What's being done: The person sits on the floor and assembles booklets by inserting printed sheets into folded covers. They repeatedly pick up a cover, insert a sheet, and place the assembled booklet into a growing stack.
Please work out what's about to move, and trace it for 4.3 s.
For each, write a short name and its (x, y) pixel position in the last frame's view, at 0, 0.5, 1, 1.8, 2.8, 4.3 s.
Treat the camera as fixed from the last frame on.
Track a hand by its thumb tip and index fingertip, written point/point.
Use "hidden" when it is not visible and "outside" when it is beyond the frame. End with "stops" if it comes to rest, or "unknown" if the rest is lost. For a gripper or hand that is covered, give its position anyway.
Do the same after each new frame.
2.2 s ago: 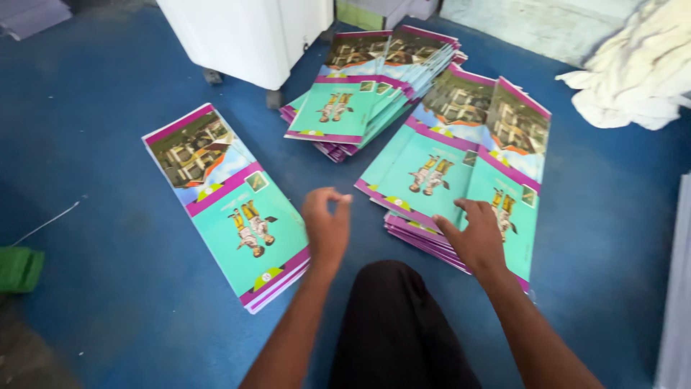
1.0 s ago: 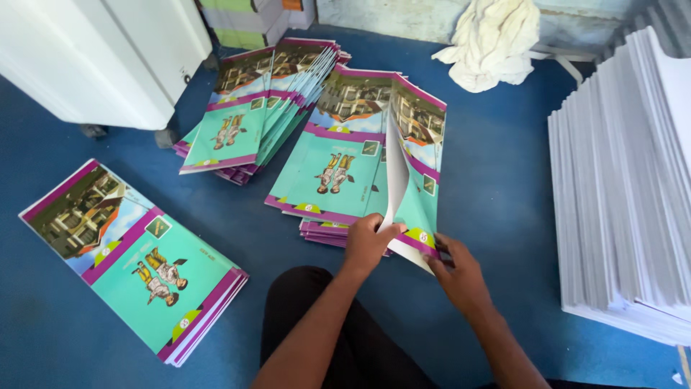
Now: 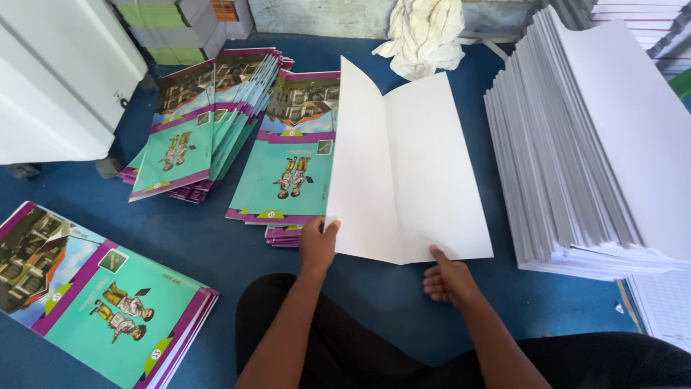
teal and purple folded booklet cover: (397, 175) (398, 175) (402, 174) (426, 183) (426, 183) (418, 186)
folded white printed sheets: (632, 135) (632, 135) (632, 135) (603, 142) (572, 149) (532, 142)
left hand: (337, 223)/(334, 227) (333, 225)/(322, 217) (335, 232)/(342, 209) (524, 186)/(521, 196) (520, 199)/(530, 202) (428, 288)/(424, 255)
right hand: (431, 249)/(429, 275) (502, 182)/(500, 186) (598, 184)/(618, 179) (549, 174)/(560, 187) (593, 187)/(607, 222) (563, 173)/(556, 161)

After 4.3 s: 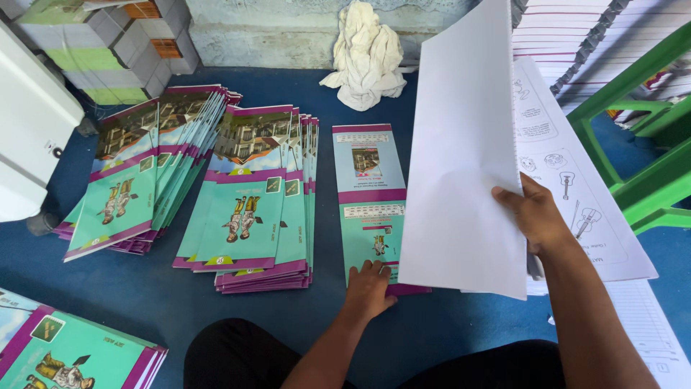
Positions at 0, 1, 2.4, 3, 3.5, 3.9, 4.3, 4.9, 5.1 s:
teal and purple folded booklet cover: (373, 205) (354, 211) (351, 201) (351, 199) (366, 214) (364, 208) (377, 210) stops
folded white printed sheets: (466, 162) (426, 167) (428, 174) (396, 202) (413, 211) stops
left hand: (390, 304)/(385, 272) (410, 272)/(413, 265) (325, 265)/(337, 257) (307, 260)/(327, 254) (347, 266)/(333, 251) (349, 259)/(342, 249) (347, 257)/(337, 242) stops
right hand: (497, 190)/(491, 177) (449, 204)/(445, 192) (449, 202)/(449, 186) (415, 224)/(414, 213) (411, 237)/(414, 229) (419, 232)/(422, 222) (417, 229)/(418, 223) (413, 227)/(414, 220) (412, 228)/(413, 222)

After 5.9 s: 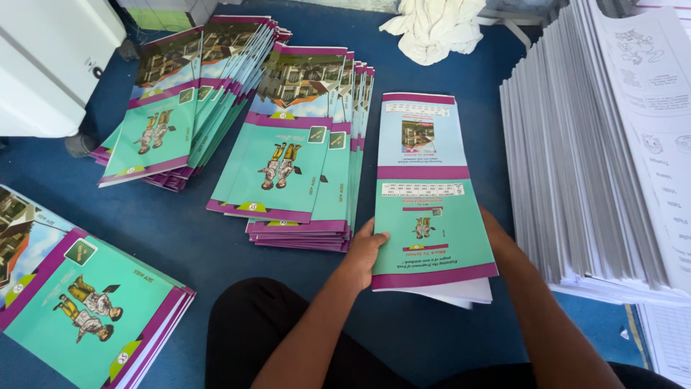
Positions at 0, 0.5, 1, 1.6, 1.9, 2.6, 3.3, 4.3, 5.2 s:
teal and purple folded booklet cover: (426, 186) (426, 201) (427, 165) (465, 108) (465, 121) (460, 119) (412, 86) (50, 129) (76, 271)
left hand: (387, 233)/(387, 216) (385, 246)/(388, 231) (387, 167)/(389, 165) (403, 131)/(403, 127) (401, 153)/(398, 142) (401, 165)/(398, 155) (362, 138)/(364, 134) (39, 204)/(44, 192) (74, 305)/(74, 300)
right hand: (452, 215)/(453, 212) (454, 214)/(449, 215) (454, 201)/(456, 186) (481, 146)/(495, 125) (477, 159)/(493, 138) (469, 170)/(484, 148) (440, 139)/(450, 117) (201, 178)/(185, 147) (194, 267)/(181, 252)

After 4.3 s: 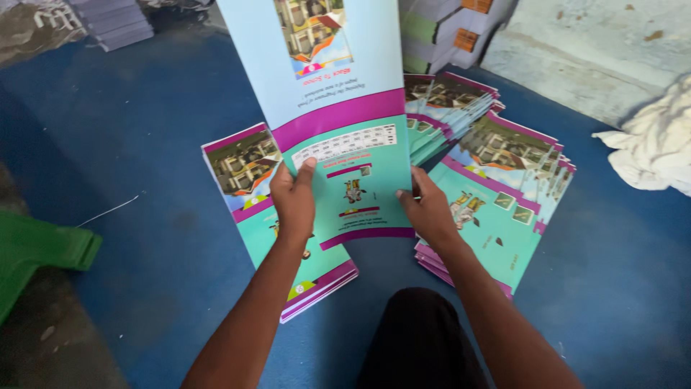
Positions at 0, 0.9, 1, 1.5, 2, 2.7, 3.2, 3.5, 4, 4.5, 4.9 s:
teal and purple folded booklet cover: (338, 117) (265, 207) (266, 207) (254, 225) (249, 232) (249, 239) (247, 234) (227, 259) (182, 304) stops
left hand: (310, 160)/(313, 153) (254, 232)/(253, 228) (253, 232)/(254, 229) (242, 249)/(242, 244) (237, 256)/(237, 252) (237, 261)/(236, 258) (236, 258)/(237, 253) (214, 281)/(214, 277) (167, 331)/(168, 328) (182, 328)/(146, 322) (284, 291)/(262, 272)
right hand: (400, 192)/(403, 164) (338, 252)/(334, 235) (336, 255)/(332, 237) (325, 263)/(321, 245) (321, 268)/(316, 251) (319, 277)/(313, 267) (320, 276)/(313, 260) (314, 292)/(308, 277) (334, 269)/(353, 252) (337, 279)/(358, 269) (336, 279)/(353, 280)

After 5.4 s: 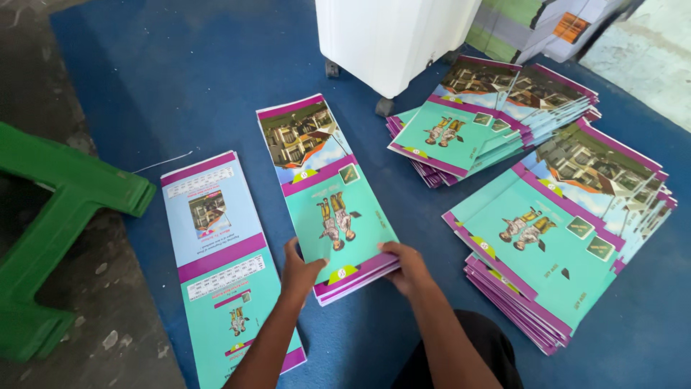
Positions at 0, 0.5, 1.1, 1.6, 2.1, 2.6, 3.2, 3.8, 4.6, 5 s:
stack of assembled teal and purple booklets: (324, 192) (338, 188) (350, 172) (326, 162) (326, 169) (335, 196) (323, 203) (326, 202) (328, 195) (328, 195)
left hand: (325, 261)/(297, 244) (352, 249)/(355, 248) (368, 227)/(341, 199) (280, 108)/(304, 142) (292, 141)/(297, 141) (312, 176)/(321, 179) (302, 192)/(295, 192) (278, 213)/(266, 202) (218, 293)/(220, 285) (218, 284)/(216, 269)
right hand: (382, 244)/(381, 245) (389, 240)/(390, 233) (403, 208)/(406, 203) (396, 217)/(400, 204) (384, 260)/(360, 227) (361, 294)/(343, 268) (341, 297)/(324, 273) (350, 315)/(330, 274) (300, 326)/(306, 302) (295, 313)/(298, 298)

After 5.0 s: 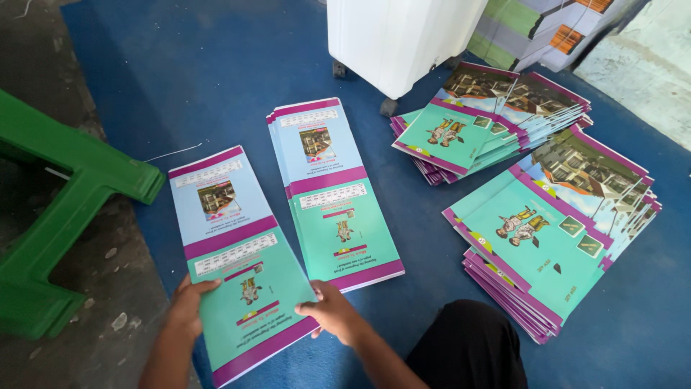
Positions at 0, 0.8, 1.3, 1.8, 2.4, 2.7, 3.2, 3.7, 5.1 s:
teal and purple folded booklet cover: (238, 255) (320, 192) (330, 194) (329, 197) (330, 198) (331, 198) (327, 200) (328, 199) (329, 191)
left hand: (221, 277)/(218, 261) (306, 216)/(300, 198) (317, 219)/(309, 206) (313, 225)/(298, 212) (301, 217)/(303, 222) (301, 224)/(304, 225) (312, 226)/(312, 223) (309, 232)/(309, 223) (487, 236)/(481, 230)
right hand: (297, 306)/(299, 292) (375, 260)/(378, 239) (380, 261)/(385, 242) (378, 265)/(391, 249) (365, 212)/(371, 208) (362, 200)/(363, 203) (357, 196)/(363, 194) (347, 205)/(365, 192) (534, 287)/(537, 269)

